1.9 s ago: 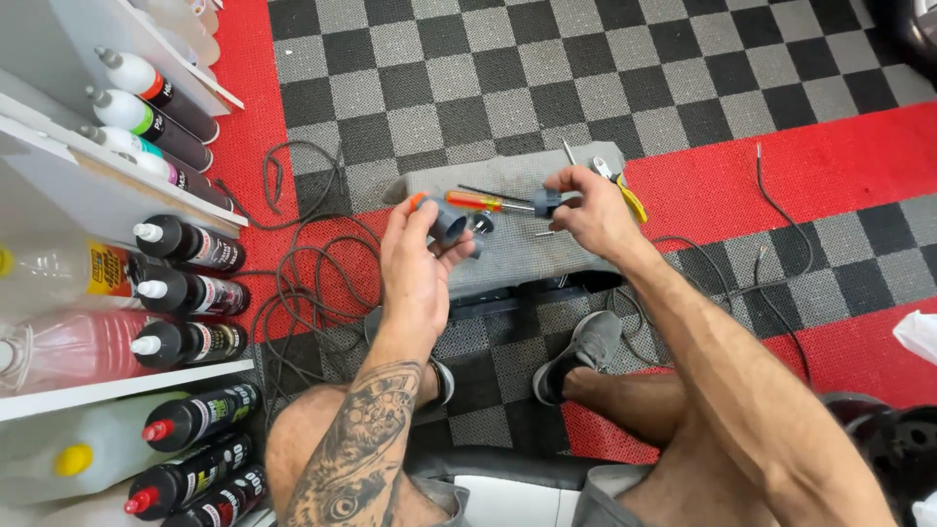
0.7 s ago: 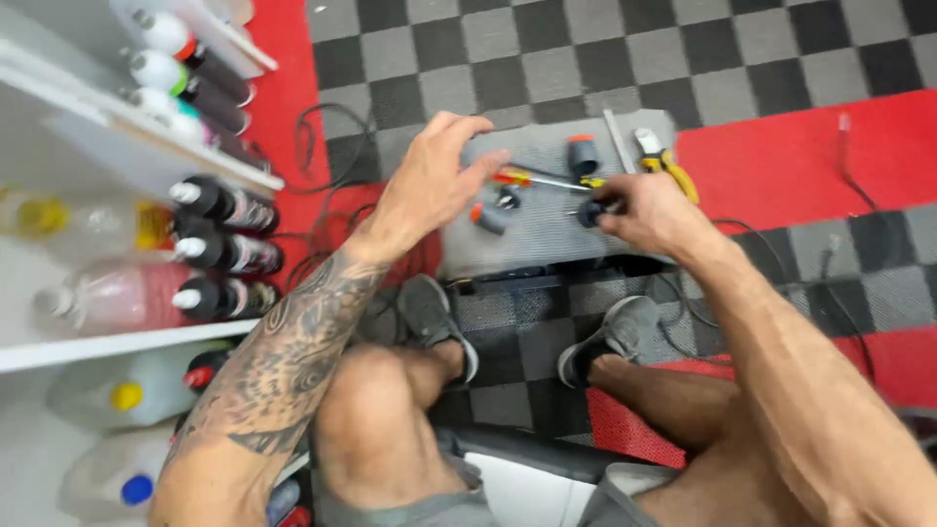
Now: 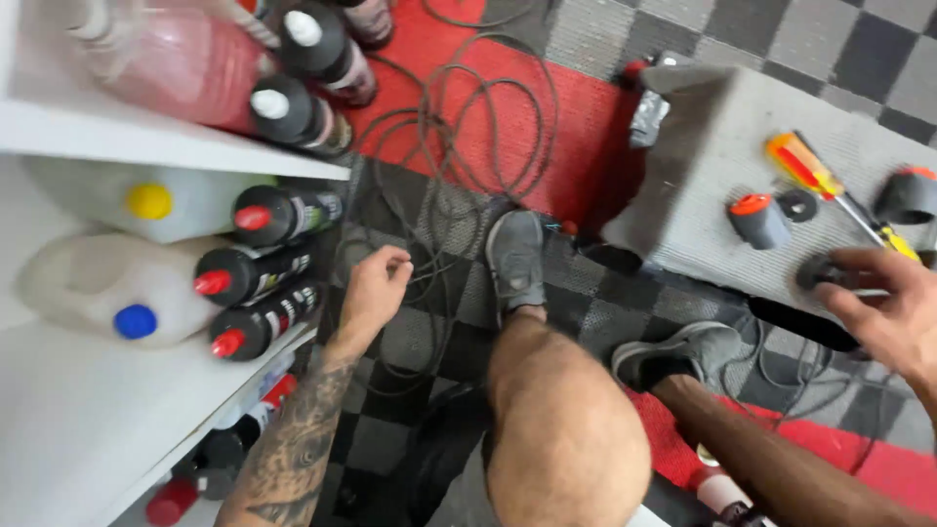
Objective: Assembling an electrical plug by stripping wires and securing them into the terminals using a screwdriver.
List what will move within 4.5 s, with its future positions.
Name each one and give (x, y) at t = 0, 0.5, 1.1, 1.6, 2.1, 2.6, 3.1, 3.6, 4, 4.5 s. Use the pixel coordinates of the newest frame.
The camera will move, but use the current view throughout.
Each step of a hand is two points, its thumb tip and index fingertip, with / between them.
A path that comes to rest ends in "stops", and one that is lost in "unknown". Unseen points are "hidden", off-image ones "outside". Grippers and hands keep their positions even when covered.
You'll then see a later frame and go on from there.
round dark plug terminal insert: (823, 274) (820, 279) (880, 274) outside outside outside outside outside outside outside
black cable with stripped blue and brown wires: (432, 190) (485, 197) (501, 196) (653, 194) (923, 275) (873, 252) (928, 291) outside outside outside
long thin yellow-handled screwdriver: (867, 217) (867, 217) (867, 217) (867, 217) (867, 217) (867, 217) (824, 162) (864, 160) outside outside
orange-handled screwdriver: (823, 181) (823, 181) (823, 181) (823, 181) (823, 181) (823, 181) (823, 181) (846, 183) outside outside
left hand: (409, 262)/(411, 256) (508, 226)/(517, 219) (541, 228)/(525, 218) (704, 228)/(714, 213) outside outside outside outside outside outside
right hand: (828, 292)/(835, 259) (820, 298)/(830, 262) (855, 301)/(888, 253) outside outside (851, 203)/(860, 170) (838, 184)/(833, 158) (896, 192)/(893, 178) outside outside

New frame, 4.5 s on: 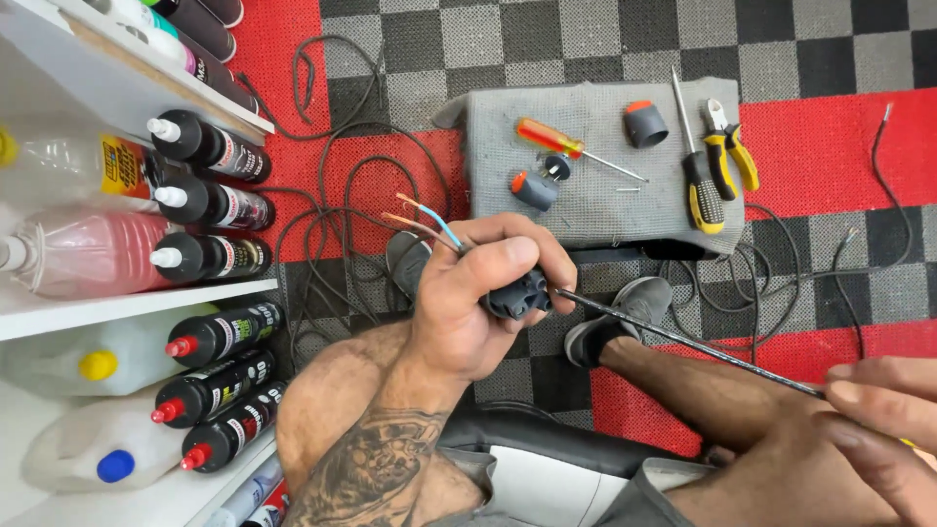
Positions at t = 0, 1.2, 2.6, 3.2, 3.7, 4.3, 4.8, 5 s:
round dark plug terminal insert: (517, 296) (500, 270) (519, 252) (517, 256) (516, 258) (510, 243) (503, 238) (515, 247)
black cable with stripped blue and brown wires: (457, 249) (478, 262) (464, 230) (463, 233) (462, 234) (450, 221) (443, 211) (460, 215)
long thin yellow-handled screwdriver: (783, 381) (737, 347) (742, 230) (734, 227) (726, 228) (742, 225) (738, 237) (736, 237)
left hand: (531, 247)/(568, 272) (541, 240)/(559, 273) (511, 204)/(538, 238) (513, 205)/(536, 238) (509, 203)/(535, 236) (504, 192)/(533, 225) (496, 185)/(522, 220) (506, 194)/(532, 232)
right hand: (847, 444)/(838, 390) (796, 364)/(733, 338) (830, 255)/(869, 192) (818, 245)/(837, 189) (829, 220)/(820, 177) (808, 247)/(845, 212) (805, 253)/(833, 228) (793, 248)/(809, 226)

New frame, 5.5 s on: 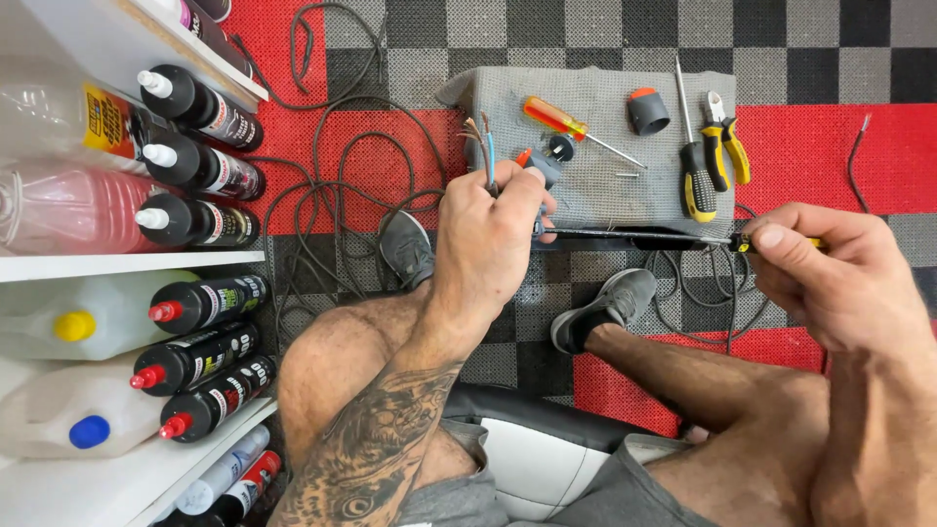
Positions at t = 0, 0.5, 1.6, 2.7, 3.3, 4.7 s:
round dark plug terminal insert: (537, 224) (536, 229) (533, 227) (540, 216) (540, 218) (609, 340)
black cable with stripped blue and brown wires: (490, 187) (492, 186) (494, 182) (495, 177) (494, 183) (644, 284)
long thin yellow-handled screwdriver: (717, 240) (726, 223) (687, 262) (715, 227) (720, 221) (734, 281)
left hand: (533, 172)/(553, 209) (531, 188)/(550, 215) (528, 192)/(547, 222) (532, 184)/(557, 206) (533, 184)/(555, 207) (662, 294)/(630, 327)
right hand: (764, 230)/(750, 245) (771, 229)/(779, 212) (707, 274)/(703, 257) (796, 208)/(797, 184) (817, 218)/(824, 179) (650, 281)/(640, 270)

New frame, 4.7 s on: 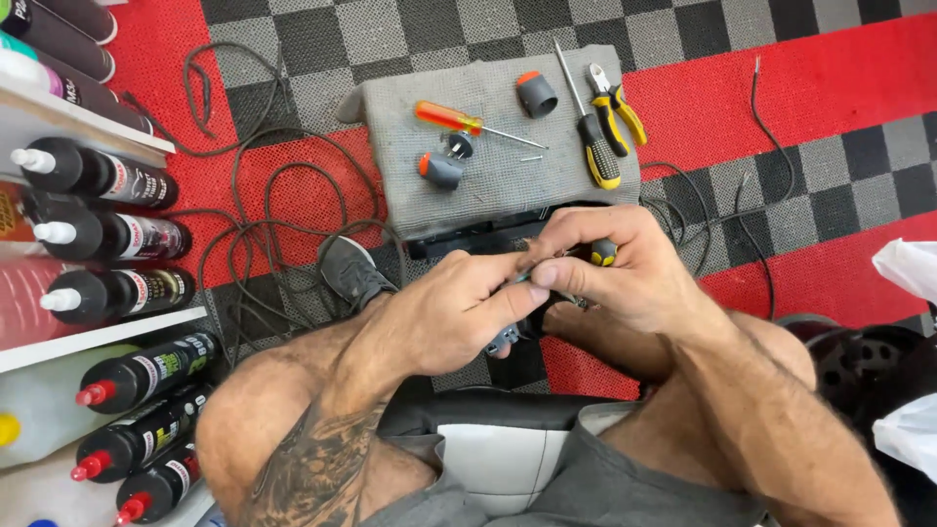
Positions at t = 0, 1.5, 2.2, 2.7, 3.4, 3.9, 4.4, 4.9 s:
black cable with stripped blue and brown wires: (524, 275) (484, 251) (469, 253) (466, 243) (467, 247) (518, 270) (521, 260) (507, 289)
long thin yellow-handled screwdriver: (602, 255) (583, 303) (587, 283) (597, 251) (637, 239) (619, 246) (602, 253) hidden
left hand: (540, 282)/(524, 319) (508, 250)/(507, 274) (504, 247)/(509, 270) (501, 245)/(507, 267) (500, 251)/(506, 273) (520, 274)/(499, 301) (508, 256)/(513, 274) (501, 265)/(482, 305)
right hand: (527, 272)/(520, 262) (530, 268)/(537, 252) (519, 279)/(526, 236) (539, 261)/(548, 267) (567, 228)/(573, 223) (520, 272)/(522, 267) (545, 270)/(556, 275) (516, 279)/(512, 265)

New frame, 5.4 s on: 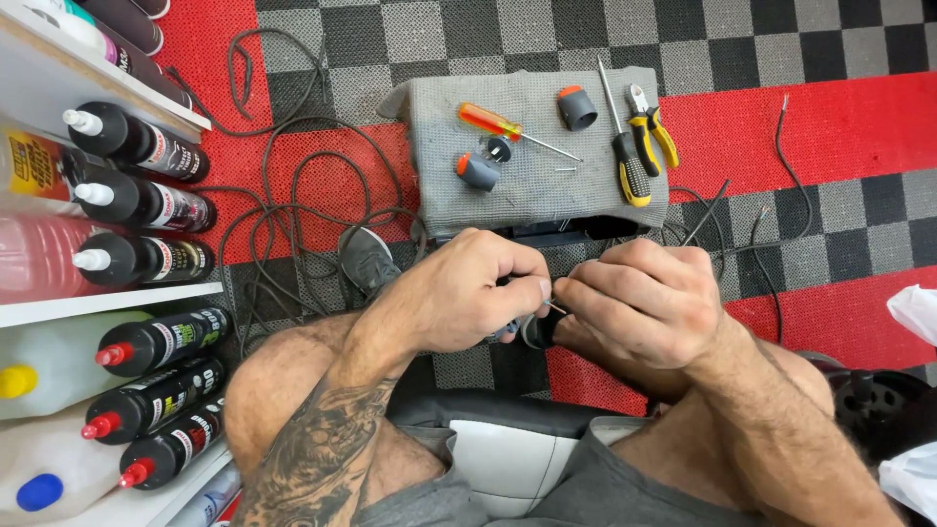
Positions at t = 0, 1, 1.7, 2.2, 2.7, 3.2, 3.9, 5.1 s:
round dark plug terminal insert: (505, 329) hidden hidden (533, 305) (452, 197) (474, 221) (535, 248) (531, 256)
black cable with stripped blue and brown wires: (553, 305) (560, 287) (565, 284) (540, 242) (509, 291) (570, 343) (569, 348) (579, 340)
long thin yellow-handled screwdriver: hidden (617, 278) (615, 304) (596, 279) (573, 310) (628, 350) (643, 341) (653, 342)
left hand: (548, 287)/(531, 325) (554, 284)/(543, 305) (555, 275)/(559, 288) (547, 269)/(551, 234) (386, 172)/(444, 129) (453, 225)/(477, 184) (517, 221)/(543, 219) (560, 310)/(546, 243)
right hand: (564, 301)/(564, 296) (571, 285)/(574, 298) (587, 277)/(589, 296) (529, 296)/(532, 270) (516, 331)/(518, 302) (600, 374)/(567, 340) (587, 373)/(572, 349) (595, 368)/(576, 334)

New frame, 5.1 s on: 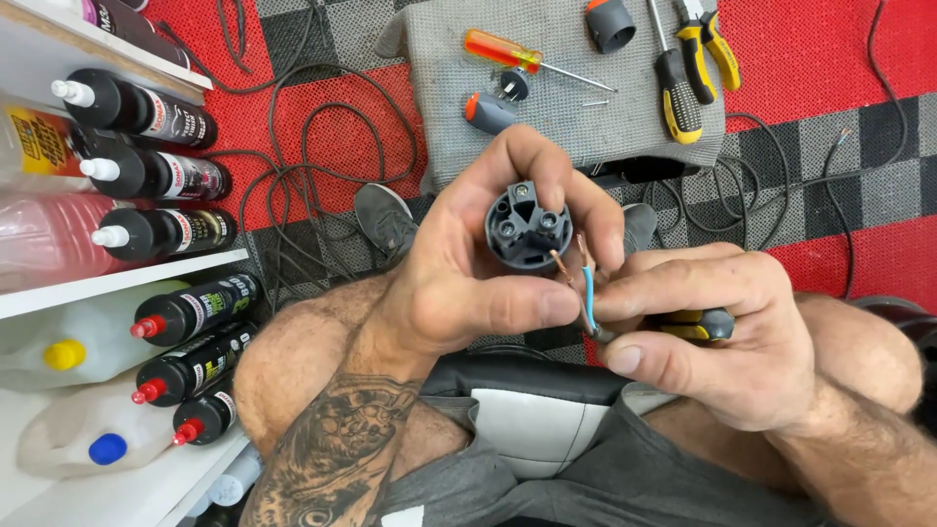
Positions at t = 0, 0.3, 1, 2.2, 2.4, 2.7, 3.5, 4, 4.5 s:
round dark plug terminal insert: (527, 228) (543, 232) (554, 226) (552, 226) (542, 221) (539, 227) (537, 198) stops
black cable with stripped blue and brown wires: (594, 329) (604, 321) (596, 309) (591, 288) (584, 272) (573, 268) (586, 271) (569, 268) (553, 266)
long thin yellow-handled screwdriver: (694, 325) (686, 308) (671, 304) (678, 314) (675, 310) (666, 299) (669, 254) (654, 243) (643, 247)
left hand: (565, 301)/(548, 208) (585, 298)/(567, 216) (570, 295)/(571, 207) (584, 300)/(572, 209) (578, 287)/(567, 202) (582, 285)/(566, 202) (535, 234)/(523, 180) (544, 234)/(524, 184) (541, 228)/(525, 177)
right hand: (618, 357)/(594, 315) (618, 334)/(592, 310) (601, 326)/(597, 334) (584, 315)/(591, 304) (581, 293)/(582, 273) (581, 284)/(575, 262) (599, 231)/(595, 255) (574, 232)/(591, 264) (568, 249)/(578, 270)

